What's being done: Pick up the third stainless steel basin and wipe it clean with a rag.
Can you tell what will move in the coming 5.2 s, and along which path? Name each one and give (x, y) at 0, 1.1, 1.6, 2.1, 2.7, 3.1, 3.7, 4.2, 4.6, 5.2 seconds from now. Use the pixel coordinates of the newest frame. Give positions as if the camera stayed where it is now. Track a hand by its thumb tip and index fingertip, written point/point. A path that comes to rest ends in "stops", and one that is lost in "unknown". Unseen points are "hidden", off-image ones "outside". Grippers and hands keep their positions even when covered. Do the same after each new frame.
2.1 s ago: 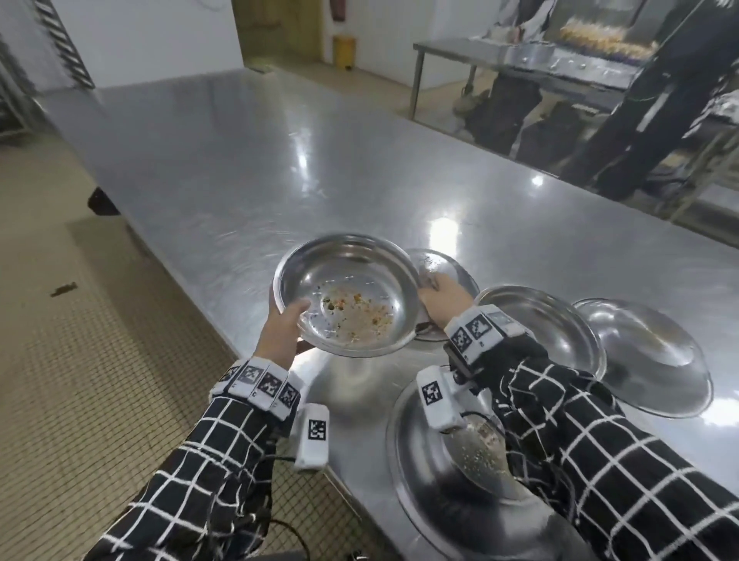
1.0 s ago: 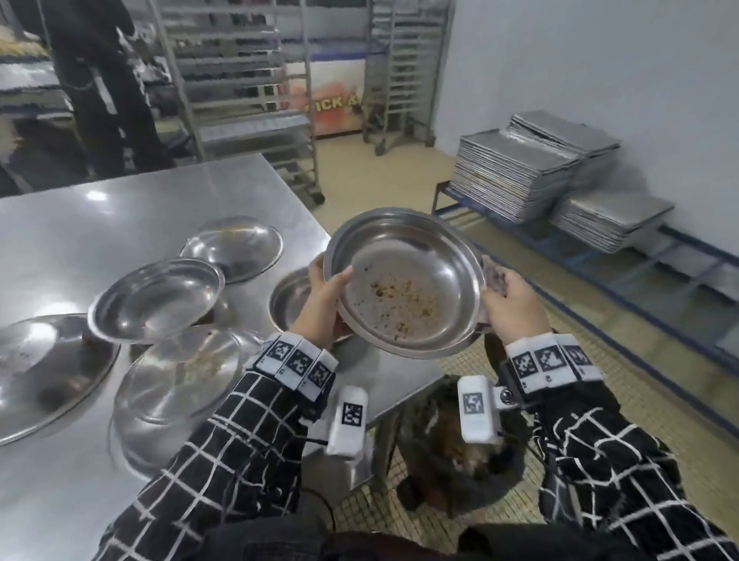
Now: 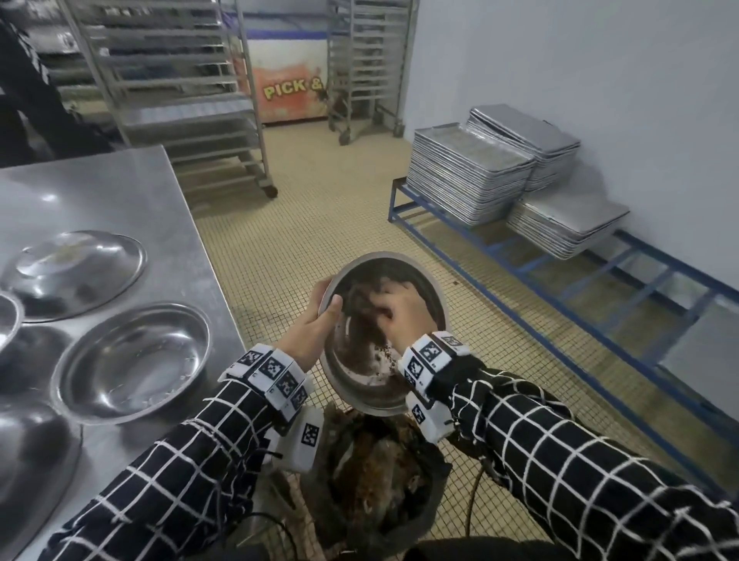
stainless steel basin: (379, 332) (378, 260) (384, 249) (375, 233) (378, 256) (362, 245) (364, 233) (362, 252) (349, 276) (332, 237)
gray-brown rag: (369, 301) (370, 302) (401, 254) (355, 285) (376, 245) (359, 305) (366, 273) (389, 262) (409, 260) (410, 287)
left hand: (339, 295)/(344, 278) (351, 241)/(353, 219) (357, 237)/(364, 212) (337, 216)/(337, 196) (343, 236)/(348, 218) (323, 228)/(323, 209) (328, 209)/(325, 191) (323, 225)/(316, 209) (314, 237)/(290, 236) (301, 250)/(277, 241)
right hand: (377, 312)/(367, 296) (381, 312)/(367, 298) (409, 254)/(407, 245) (368, 294)/(344, 282) (381, 241)/(377, 228) (373, 309)/(359, 305) (368, 294)/(358, 276) (381, 285)/(384, 257) (398, 263)/(397, 262) (421, 265)/(413, 270)

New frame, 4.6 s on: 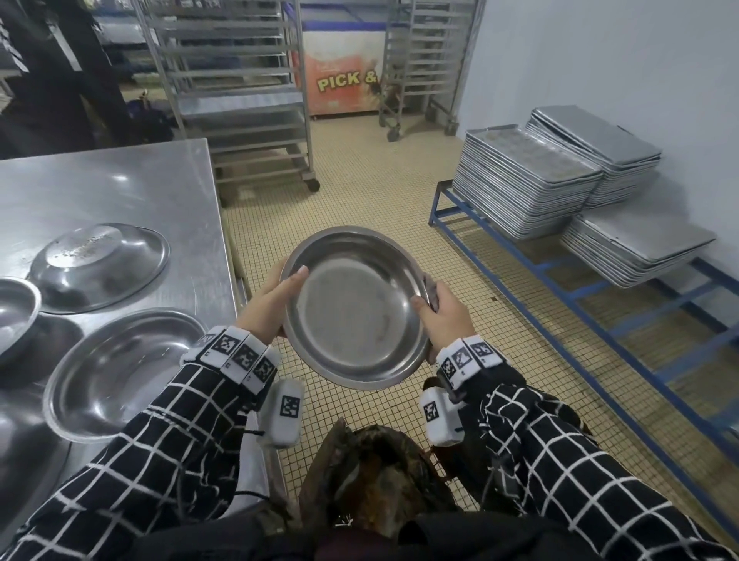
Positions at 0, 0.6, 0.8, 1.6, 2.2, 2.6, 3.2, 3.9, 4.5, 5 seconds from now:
stainless steel basin: (358, 308) (343, 262) (357, 285) (385, 288) (379, 317) (363, 273) (350, 280) (352, 299) (369, 322) (340, 275)
gray-brown rag: (431, 294) (427, 326) (390, 297) (372, 328) (457, 307) (426, 344) (339, 323) (378, 328) (447, 301) (437, 311)
left hand: (317, 266)/(297, 257) (304, 277)/(282, 261) (314, 276)/(303, 262) (339, 266)/(342, 242) (332, 288)/(326, 279) (329, 303)/(320, 286) (288, 263)/(287, 244) (301, 270)/(298, 255) (318, 294)/(308, 280) (296, 287)/(277, 272)
right hand: (418, 297)/(416, 294) (443, 304)/(434, 307) (378, 309)/(377, 292) (371, 360)/(367, 324) (445, 305)/(443, 314) (439, 301)/(432, 306) (333, 361)/(328, 324) (368, 359)/(371, 322) (431, 302)/(430, 303) (440, 312)/(438, 309)

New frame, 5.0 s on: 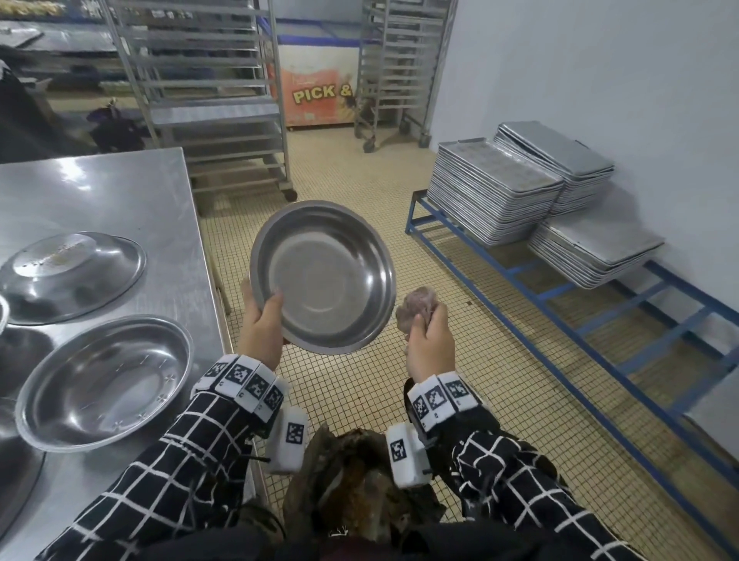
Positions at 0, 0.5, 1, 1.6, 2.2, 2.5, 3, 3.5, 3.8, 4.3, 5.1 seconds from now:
stainless steel basin: (322, 276) (341, 287) (342, 269) (351, 312) (318, 280) (342, 292) (345, 329) (346, 350) (355, 341) (368, 351) (374, 327)
gray-brown rag: (415, 309) (323, 330) (345, 315) (425, 293) (411, 319) (306, 333) (396, 293) (409, 333) (422, 335) (437, 331) (449, 335)
left hand: (280, 289)/(260, 276) (289, 262)/(280, 240) (293, 244)/(299, 231) (301, 272)/(297, 270) (276, 289)/(267, 271) (285, 280)/(276, 258) (296, 288)/(291, 279) (295, 300)/(297, 294) (299, 302)/(314, 296) (317, 306)/(326, 314) (316, 304)/(333, 313)
right hand: (418, 309)/(416, 307) (326, 366)/(324, 332) (341, 347)/(339, 314) (412, 294)/(410, 301) (418, 313)/(411, 318) (305, 366)/(304, 334) (386, 324)/(394, 285) (398, 319)/(403, 319) (421, 317)/(423, 329) (433, 308)/(434, 315) (447, 315)/(447, 319)

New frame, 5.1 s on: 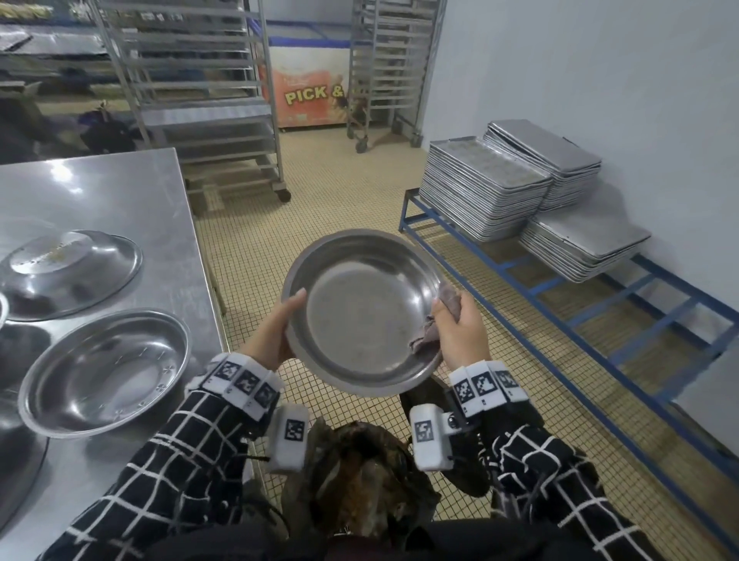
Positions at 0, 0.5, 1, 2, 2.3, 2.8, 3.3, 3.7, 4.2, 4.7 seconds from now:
stainless steel basin: (365, 312) (353, 288) (356, 333) (354, 327) (352, 292) (369, 288) (357, 260) (359, 260) (355, 297) (361, 308)
gray-brown rag: (436, 318) (413, 323) (425, 321) (419, 313) (410, 340) (387, 279) (348, 332) (338, 324) (397, 298) (403, 292)
left hand: (309, 290)/(325, 299) (299, 286)/(324, 296) (298, 282)/(323, 296) (309, 288)/(324, 311) (310, 282)/(314, 283) (331, 271)/(322, 245) (314, 262)/(308, 250) (314, 262)/(298, 256) (332, 274)/(328, 270) (315, 275)/(324, 293)
right hand: (435, 299)/(434, 304) (417, 303)/(420, 306) (420, 299)/(422, 304) (419, 296)/(416, 297) (413, 329)/(411, 335) (393, 299)/(392, 277) (364, 343)/(349, 327) (347, 343)/(346, 318) (398, 294)/(394, 287) (398, 316)/(409, 284)

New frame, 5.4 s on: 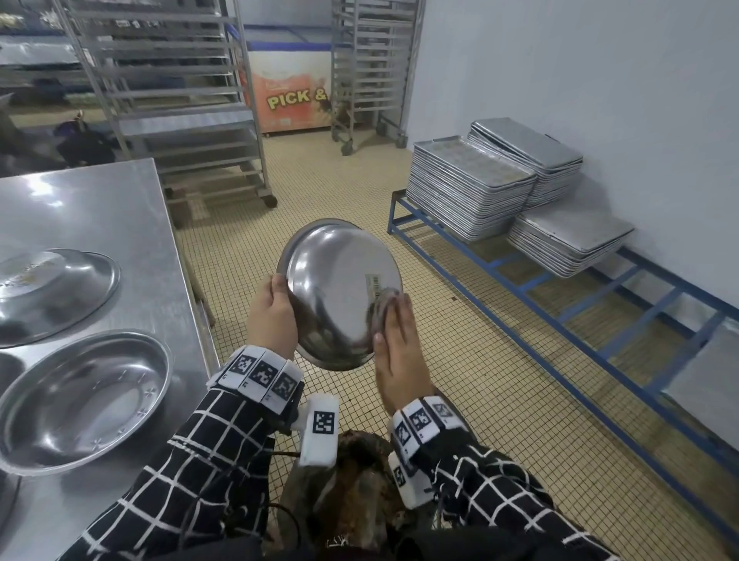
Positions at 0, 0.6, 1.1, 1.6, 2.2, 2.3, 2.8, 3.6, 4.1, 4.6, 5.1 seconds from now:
stainless steel basin: (339, 294) (337, 307) (346, 336) (341, 343) (348, 343) (354, 353) (359, 370) (335, 345) (352, 348) (353, 373) (347, 349)
gray-brown rag: (385, 309) (389, 289) (362, 279) (385, 303) (415, 318) (420, 321) (384, 300) (359, 291) (414, 312) (370, 296) (393, 297)
left hand: (282, 274)/(302, 281) (271, 284)/(291, 289) (308, 292)/(323, 311) (307, 291)/(316, 314) (307, 292)/(312, 317) (309, 306)/(312, 322) (334, 320)/(337, 339) (325, 289)/(328, 314) (302, 292)/(313, 310) (327, 313)/(333, 332) (307, 292)/(320, 317)
right hand: (371, 333)/(385, 295) (387, 312)/(396, 276) (368, 303)/(368, 267) (378, 318)/(379, 301) (417, 315)/(405, 311) (422, 317)/(409, 324) (386, 298)/(385, 290) (348, 319)/(354, 287) (415, 303)/(404, 314) (374, 299)/(375, 287) (394, 309)/(392, 297)

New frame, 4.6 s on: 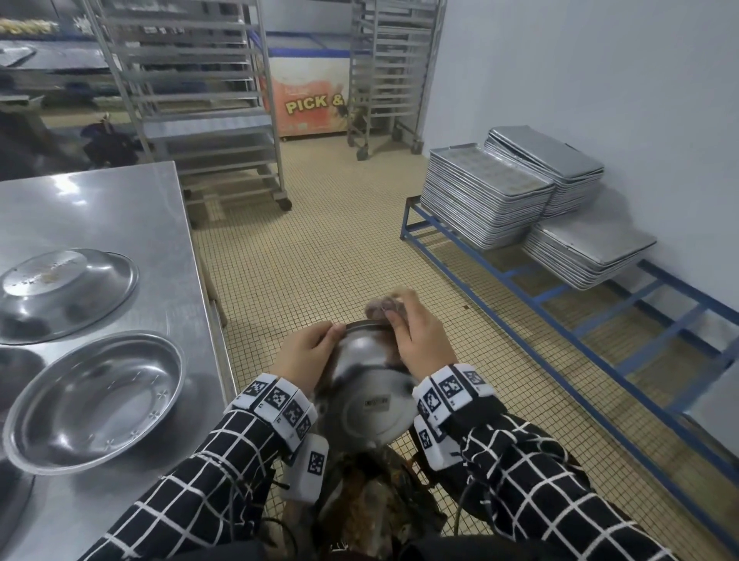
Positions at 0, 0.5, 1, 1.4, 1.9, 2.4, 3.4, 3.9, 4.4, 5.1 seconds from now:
stainless steel basin: (365, 385) (360, 361) (353, 352) (365, 349) (369, 380) (360, 349) (364, 348) (364, 387) (353, 356) (311, 355)
gray-brown rag: (385, 308) (408, 309) (381, 286) (434, 326) (378, 310) (413, 299) (440, 328) (399, 310) (404, 301) (377, 410)
left hand: (341, 324)/(346, 343) (321, 302)/(334, 327) (329, 291)/(337, 317) (304, 305)/(313, 321) (343, 319)/(348, 337) (316, 297)/(332, 318) (301, 317)/(313, 327) (325, 328)/(333, 337) (314, 311)/(329, 325) (251, 346)/(241, 318)
right hand: (389, 310)/(390, 298) (409, 321)/(407, 309) (390, 309)/(395, 288) (435, 321)/(423, 330) (383, 312)/(382, 313) (411, 322)/(414, 306) (440, 322)/(432, 324) (402, 314)/(404, 299) (402, 319)/(400, 312) (368, 378)/(367, 363)

